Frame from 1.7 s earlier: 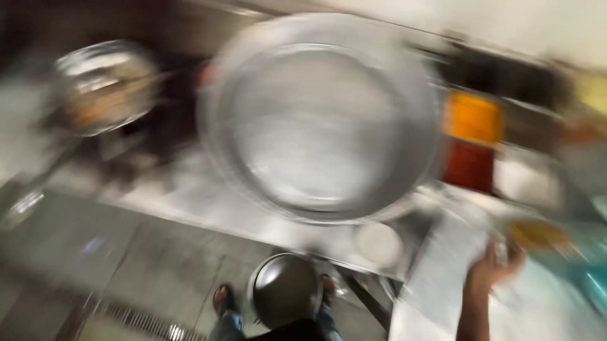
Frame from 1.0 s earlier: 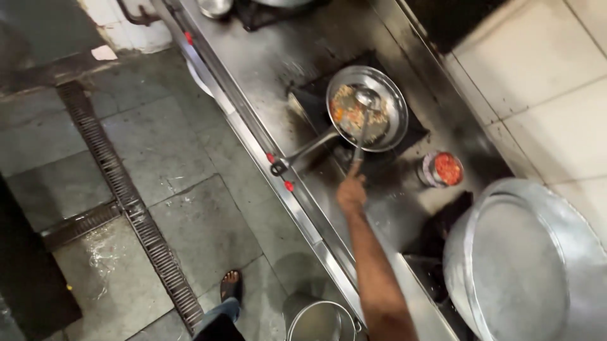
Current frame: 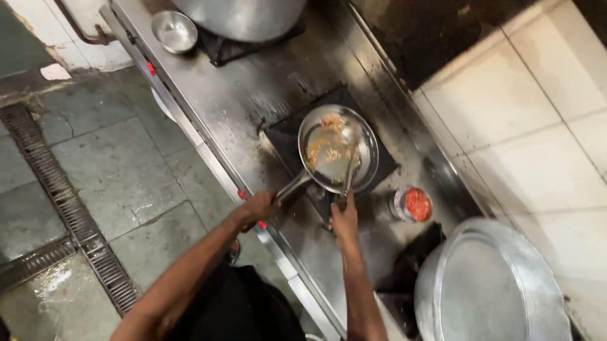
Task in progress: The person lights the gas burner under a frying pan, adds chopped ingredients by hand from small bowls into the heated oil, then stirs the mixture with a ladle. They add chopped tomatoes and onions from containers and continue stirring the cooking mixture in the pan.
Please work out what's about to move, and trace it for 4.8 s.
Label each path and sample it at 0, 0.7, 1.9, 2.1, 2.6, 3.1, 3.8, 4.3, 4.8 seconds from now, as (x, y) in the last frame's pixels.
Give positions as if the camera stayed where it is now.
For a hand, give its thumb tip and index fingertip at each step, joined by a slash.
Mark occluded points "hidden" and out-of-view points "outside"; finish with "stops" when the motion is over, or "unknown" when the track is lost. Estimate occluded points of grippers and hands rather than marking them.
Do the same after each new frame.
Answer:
long steel ladle: (352, 164) (362, 189) (342, 175) (345, 176) (344, 184) (341, 182) (342, 196) (331, 193) (327, 184)
left hand: (280, 204)/(276, 199) (277, 208)/(274, 211) (271, 207)/(269, 211) (269, 206)/(267, 208) (268, 207)/(260, 215) (267, 206)/(262, 211) (268, 209)/(263, 214) (265, 209)/(257, 218) (263, 208)/(258, 211)
right hand: (332, 206)/(349, 189) (359, 238)/(372, 213) (363, 224)/(361, 194) (375, 229)/(369, 200) (353, 242)/(360, 216) (355, 244)/(362, 215) (356, 248)/(359, 227) (345, 249)/(348, 229) (335, 238)/(341, 218)

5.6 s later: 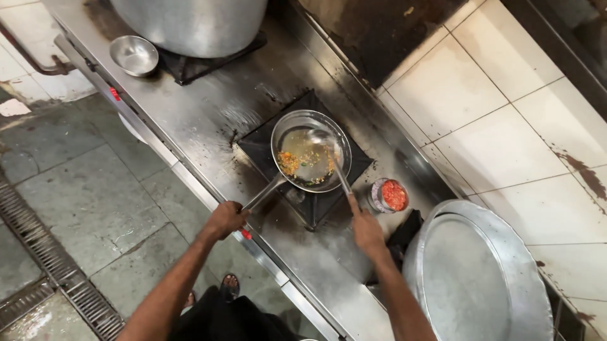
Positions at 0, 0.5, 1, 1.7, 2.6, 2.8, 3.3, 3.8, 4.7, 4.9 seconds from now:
steel frying pan: (311, 152) (309, 157) (314, 164) (307, 157) (316, 158) (315, 157) (314, 149) (317, 151) (322, 152) (313, 150)
long steel ladle: (340, 172) (323, 184) (335, 188) (345, 191) (336, 185) (333, 183) (353, 181) (348, 186) (330, 176) (343, 173)
left hand: (251, 212)/(244, 220) (249, 211)/(245, 213) (253, 215)/(250, 214) (248, 214)/(244, 217) (237, 217)/(234, 212) (234, 217)/(233, 211) (233, 215)/(232, 210) (228, 214)/(229, 207) (234, 215)/(233, 210) (239, 215)/(233, 212)
right hand: (356, 220)/(354, 194) (326, 238)/(336, 214) (324, 224)/(337, 206) (347, 245)/(356, 220) (324, 226)/(336, 209) (333, 216)/(345, 195) (355, 225)/(363, 202) (368, 236)/(371, 209) (365, 230)/(356, 201) (350, 215)/(353, 189)

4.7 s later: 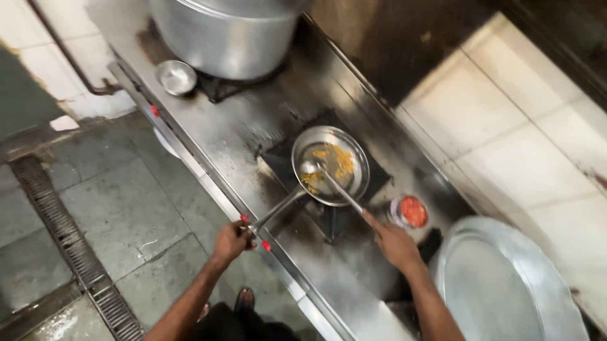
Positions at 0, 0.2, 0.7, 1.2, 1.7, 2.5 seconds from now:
steel frying pan: (330, 166) (321, 164) (318, 157) (320, 156) (311, 153) (323, 160)
long steel ladle: (339, 189) (352, 184) (345, 181) (337, 186) (321, 174) (352, 204)
right hand: (377, 239)/(366, 210) (362, 225)/(363, 199) (356, 227)/(361, 202) (333, 221)/(340, 201) (367, 212)/(347, 191) (368, 252)/(372, 229)

